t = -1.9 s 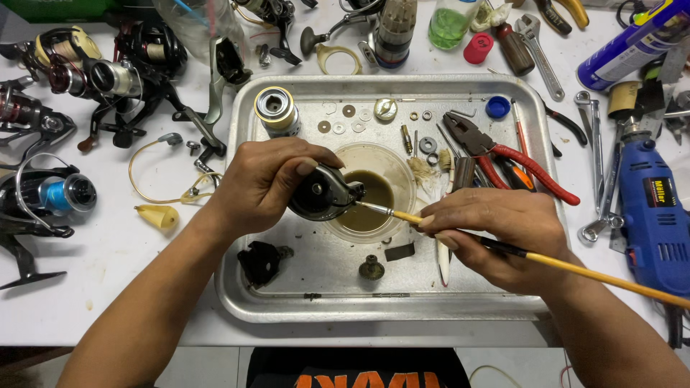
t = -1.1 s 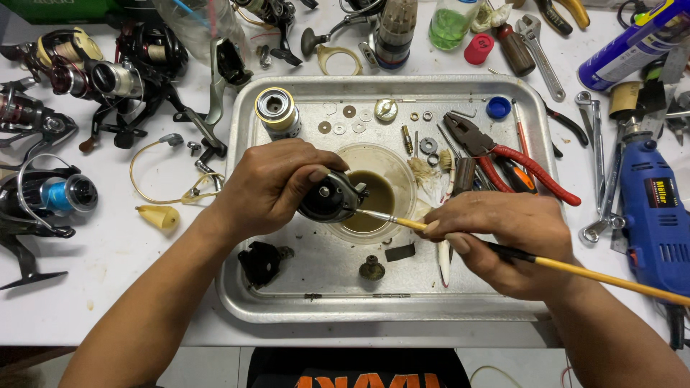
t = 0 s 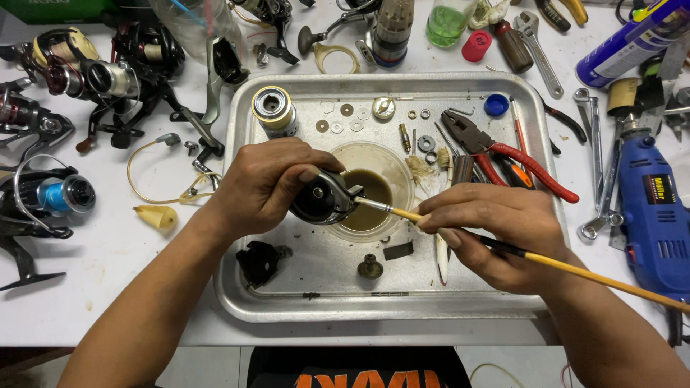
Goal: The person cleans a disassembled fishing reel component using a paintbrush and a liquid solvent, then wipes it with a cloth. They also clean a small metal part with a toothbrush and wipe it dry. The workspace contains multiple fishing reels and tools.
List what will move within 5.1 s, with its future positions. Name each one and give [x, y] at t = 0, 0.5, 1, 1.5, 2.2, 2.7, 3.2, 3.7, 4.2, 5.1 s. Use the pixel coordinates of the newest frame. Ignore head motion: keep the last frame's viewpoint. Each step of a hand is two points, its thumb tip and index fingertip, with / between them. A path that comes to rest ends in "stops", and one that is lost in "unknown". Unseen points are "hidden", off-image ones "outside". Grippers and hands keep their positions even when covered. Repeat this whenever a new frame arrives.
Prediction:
long yellow-handled paintbrush: [515, 251] [515, 255] [522, 259] [513, 259] [507, 274] [510, 287] [508, 287] [510, 291] [516, 288] [505, 279]
right hand: [444, 232]/[423, 223] [442, 236]/[422, 226] [465, 230]/[440, 224] [445, 229]/[427, 222] [439, 229]/[423, 223] [443, 246]/[425, 235] [440, 240]/[418, 233] [437, 245]/[415, 241] [438, 245]/[418, 240] [429, 232]/[412, 230]

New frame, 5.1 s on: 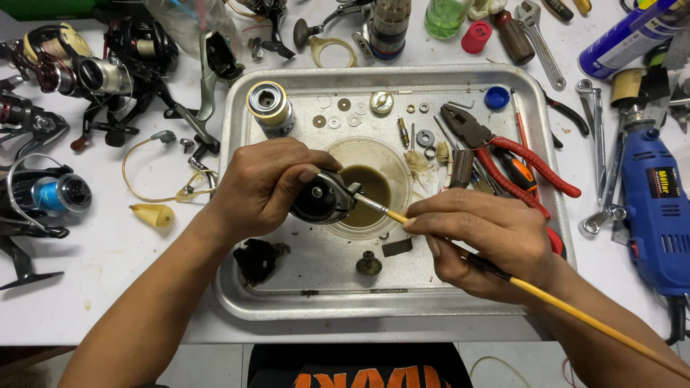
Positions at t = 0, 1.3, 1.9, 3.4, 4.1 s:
black and silver fishing reel rotor: [321, 197] [317, 191] [307, 192] [316, 193] [305, 186]
long yellow-handled paintbrush: [505, 276] [492, 290] [522, 262] [572, 154] [485, 170]
left hand: [310, 170]/[335, 166] [301, 161]/[329, 160] [290, 160]/[330, 166] [301, 164]/[332, 161] [284, 154]/[326, 152]
right hand: [427, 228]/[410, 226] [429, 248]/[410, 229] [458, 227]/[428, 222] [569, 111]/[524, 162] [488, 170]/[526, 179]

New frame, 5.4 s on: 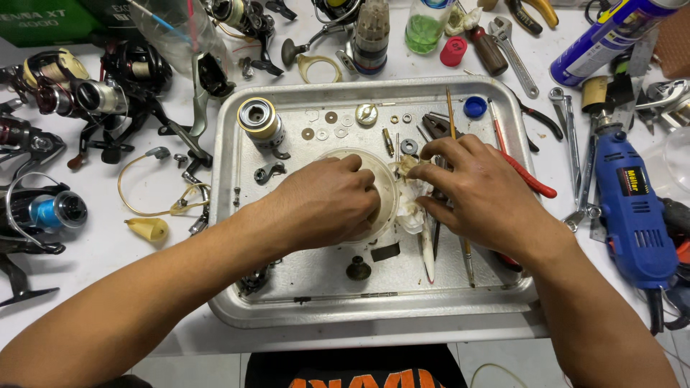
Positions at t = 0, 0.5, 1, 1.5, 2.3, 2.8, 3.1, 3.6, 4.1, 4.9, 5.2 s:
black and silver fishing reel rotor: hidden hidden hidden [344, 197] [335, 194] [332, 195] [344, 219] [344, 201] [343, 202] [338, 176] [338, 168]
stained white cloth: [410, 208] [410, 208] [410, 208] [410, 208] [415, 194] [414, 192] [416, 192] [412, 189] [425, 190] [455, 165] [441, 139]
left hand: [375, 213]/[357, 205] [365, 215]/[347, 213] [368, 220]/[351, 215] [357, 194]/[364, 175] [352, 176]/[354, 155] [360, 187]/[358, 163] [366, 218]/[357, 205] [363, 196]/[358, 176] [361, 196]/[355, 181] [336, 150]/[351, 146] [333, 137]/[351, 143]
right hand: [419, 203]/[413, 174] [419, 204]/[414, 174] [420, 203]/[414, 174] [419, 201]/[415, 172] [414, 211]/[414, 198] [413, 207]/[409, 192] [414, 203]/[410, 194] [414, 199]/[406, 192] [426, 193]/[421, 177] [477, 145]/[469, 138] [463, 154]/[465, 116]

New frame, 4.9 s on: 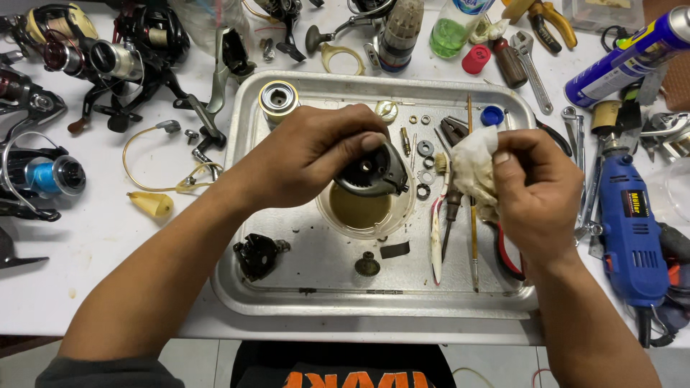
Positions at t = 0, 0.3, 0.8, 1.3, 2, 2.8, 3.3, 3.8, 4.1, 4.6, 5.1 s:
black and silver fishing reel rotor: [372, 168] [373, 160] [366, 149] [351, 176] [355, 191] [360, 185] [354, 185] [365, 199] [365, 197] [368, 206] [362, 194]
stained white cloth: [475, 170] [472, 143] [427, 156] [372, 165] [374, 166] [408, 180] [448, 166] [425, 205] [416, 198] [409, 197] [434, 198]
left hand: [376, 142]/[387, 140] [375, 128]/[387, 136] [364, 118]/[367, 135] [347, 152]/[348, 164] [349, 164]/[373, 152] [348, 167]/[362, 154] [328, 161]/[348, 148] [348, 181]/[367, 166] [351, 179]/[367, 164] [356, 191]/[371, 176] [340, 168]/[361, 155]
right hand: [503, 153]/[496, 145] [498, 160]/[500, 122] [443, 180]/[442, 168] [389, 227]/[354, 201] [401, 199]/[383, 181] [409, 206]/[407, 174] [477, 166]/[451, 148] [420, 211]/[424, 180] [415, 204]/[422, 187] [409, 204]/[416, 191] [439, 192]/[445, 178]

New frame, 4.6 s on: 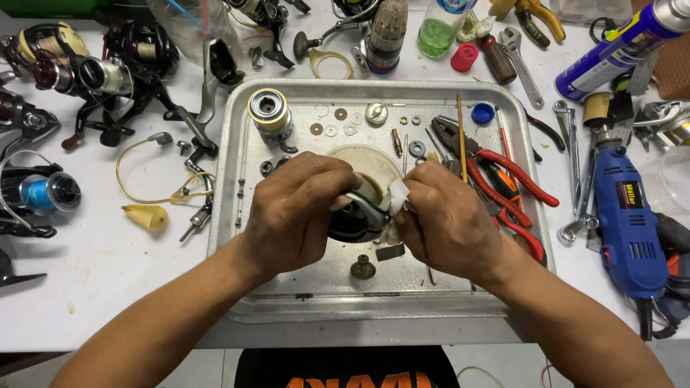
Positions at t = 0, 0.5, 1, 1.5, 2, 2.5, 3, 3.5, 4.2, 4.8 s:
black and silver fishing reel rotor: [354, 213] [348, 202] [343, 201] [348, 191] [348, 191] [347, 185] [344, 184] [340, 200] [341, 223] [348, 201]
stained white cloth: [397, 202] [421, 202] [407, 196] [415, 187] [390, 205] [389, 196] [367, 211] [386, 195] [396, 194] [393, 202]
left hand: [340, 199]/[356, 183] [324, 177]/[346, 163] [323, 176]/[343, 163] [317, 174]/[336, 157] [329, 177]/[342, 159] [336, 169]/[342, 158] [339, 165]/[341, 163] [356, 187]/[349, 173] [366, 271]/[350, 183] [383, 246]/[368, 151]
right hand: [397, 209]/[404, 195] [426, 196]/[431, 181] [391, 213]/[405, 185] [425, 177]/[429, 157] [394, 206]/[392, 189] [397, 189]/[392, 174] [374, 228]/[382, 223] [378, 212]/[374, 196] [412, 211]/[408, 192] [389, 221]/[389, 204]

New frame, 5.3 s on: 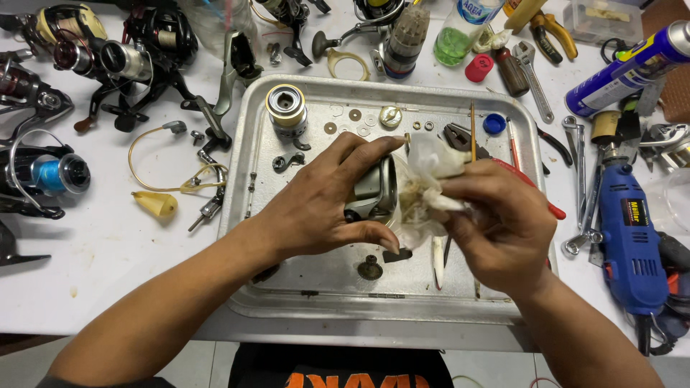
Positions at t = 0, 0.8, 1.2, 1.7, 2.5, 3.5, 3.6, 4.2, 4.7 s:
black and silver fishing reel rotor: [370, 192] [379, 196] [378, 201] [379, 205] [372, 195] [381, 196] [380, 198] [388, 217] [394, 230]
stained white cloth: [425, 189] [446, 179] [409, 209] [412, 211] [436, 165] [390, 218] [400, 219] [432, 197] [418, 197]
left hand: [394, 252]/[399, 137] [406, 268]/[399, 156] [411, 266]/[401, 159] [400, 265]/[410, 172] [406, 229]/[382, 159] [384, 225]/[395, 156] [385, 230]/[394, 162] [400, 252]/[414, 186] [403, 249]/[429, 198]
right hand: [439, 213]/[446, 187] [444, 203]/[463, 188] [410, 243]/[427, 241] [405, 235]/[430, 235] [440, 186]/[452, 169] [396, 246]/[401, 231] [407, 227]/[414, 216] [441, 212]/[446, 187] [413, 221]/[414, 208]

